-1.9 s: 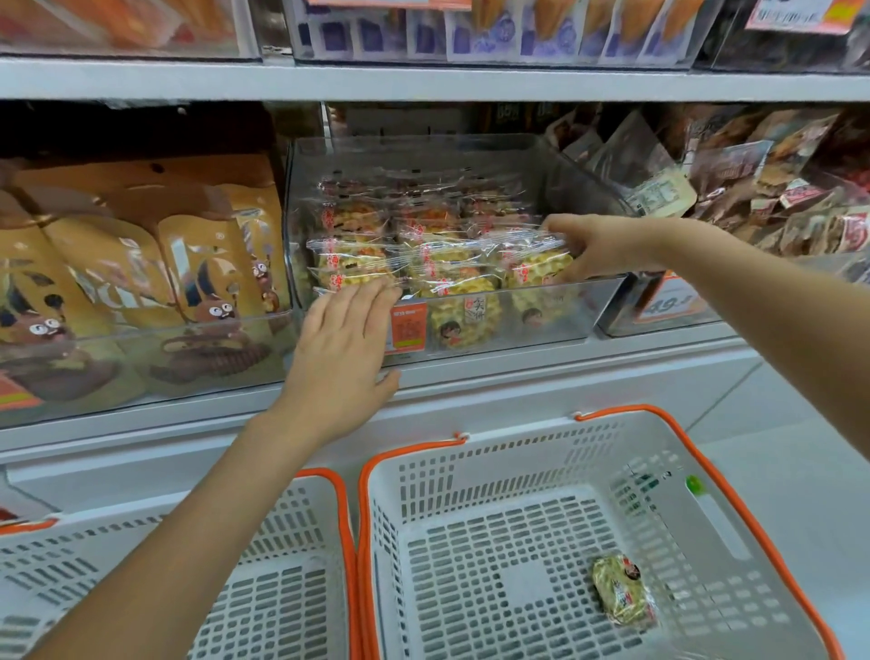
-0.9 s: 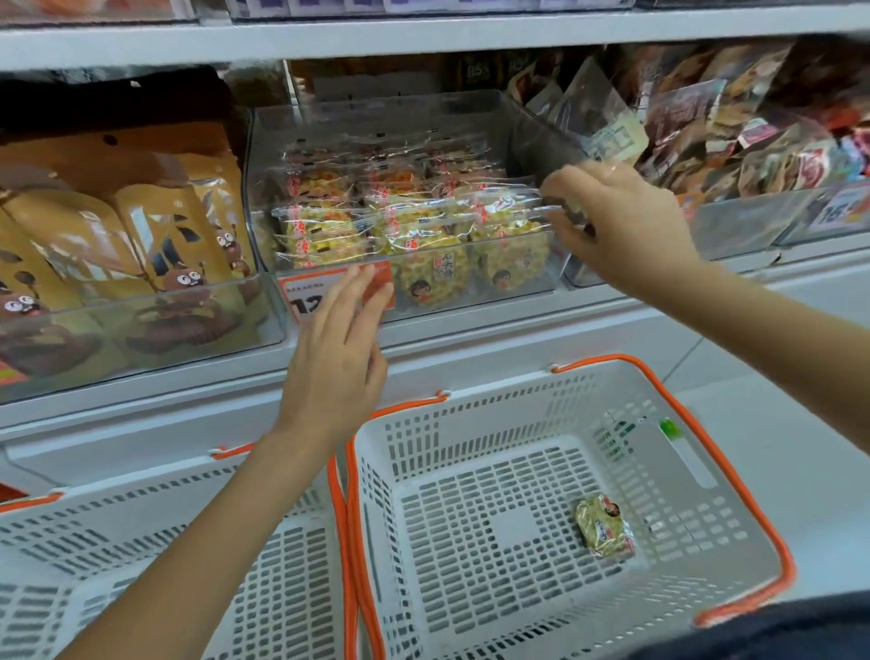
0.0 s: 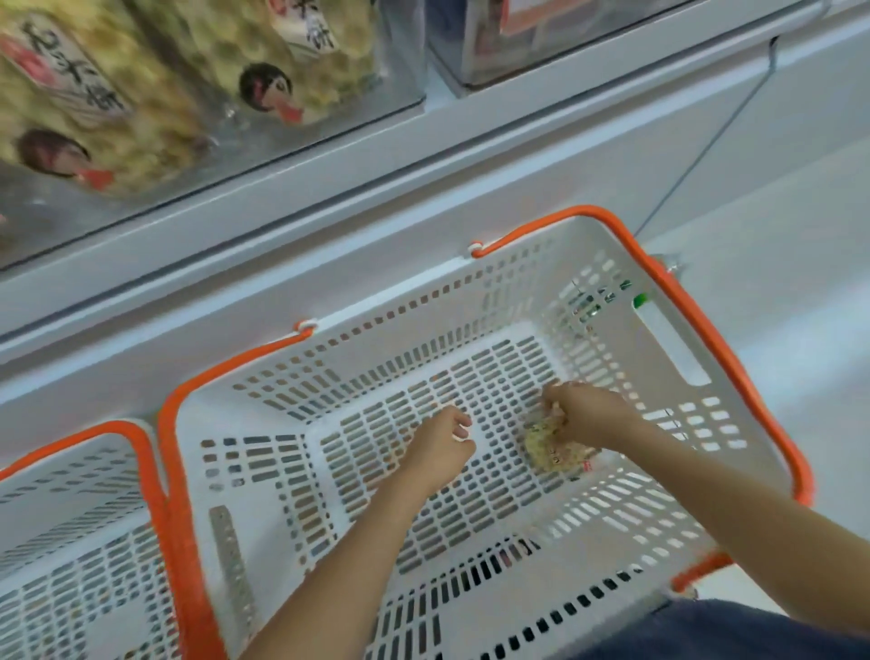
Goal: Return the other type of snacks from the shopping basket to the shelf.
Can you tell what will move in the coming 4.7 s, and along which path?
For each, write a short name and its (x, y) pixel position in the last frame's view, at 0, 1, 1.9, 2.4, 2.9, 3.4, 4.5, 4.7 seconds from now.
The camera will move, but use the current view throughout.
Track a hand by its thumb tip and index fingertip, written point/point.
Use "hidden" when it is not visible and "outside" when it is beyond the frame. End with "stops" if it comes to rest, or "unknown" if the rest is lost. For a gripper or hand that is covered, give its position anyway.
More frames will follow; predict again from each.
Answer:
small clear packet of yellow pebble cracker: (555, 444) hidden outside outside hidden outside outside hidden

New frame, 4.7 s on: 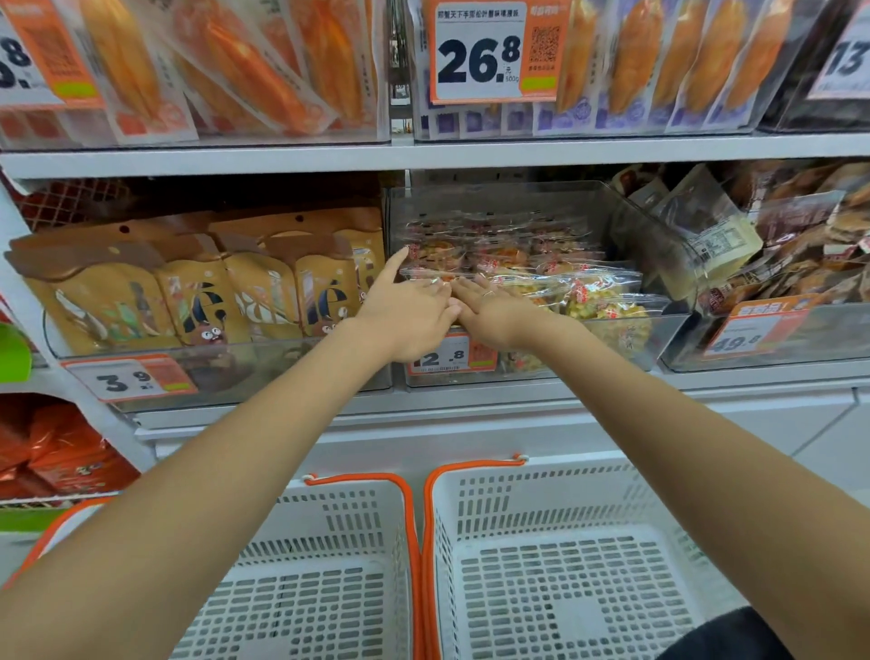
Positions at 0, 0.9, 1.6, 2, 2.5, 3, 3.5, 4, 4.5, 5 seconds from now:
golden-brown Sablé cookie pouch: (136, 310) (136, 310) (136, 310) (136, 310) (136, 310) (136, 310) (136, 310) (136, 310) (178, 322) (157, 305)
golden-brown Sablé cookie pouch: (292, 299) (292, 299) (292, 299) (292, 299) (292, 299) (292, 299) (292, 299) (292, 299) (307, 312) (317, 310)
left hand: (454, 301)/(446, 286) (520, 283)/(507, 256) (501, 275)/(487, 248) (510, 274)/(505, 245) (532, 282)/(536, 268) (528, 280)/(534, 265) (523, 283)/(533, 263) (215, 337)/(238, 314) (56, 284)/(40, 230) (8, 247)/(5, 242)
right hand: (451, 299)/(451, 279) (549, 266)/(561, 251) (507, 275)/(520, 248) (544, 259)/(552, 234) (563, 252)/(580, 257) (540, 241)/(556, 233) (548, 239)/(566, 237) (299, 233)/(305, 210) (320, 241)/(324, 241) (351, 207)/(350, 209)

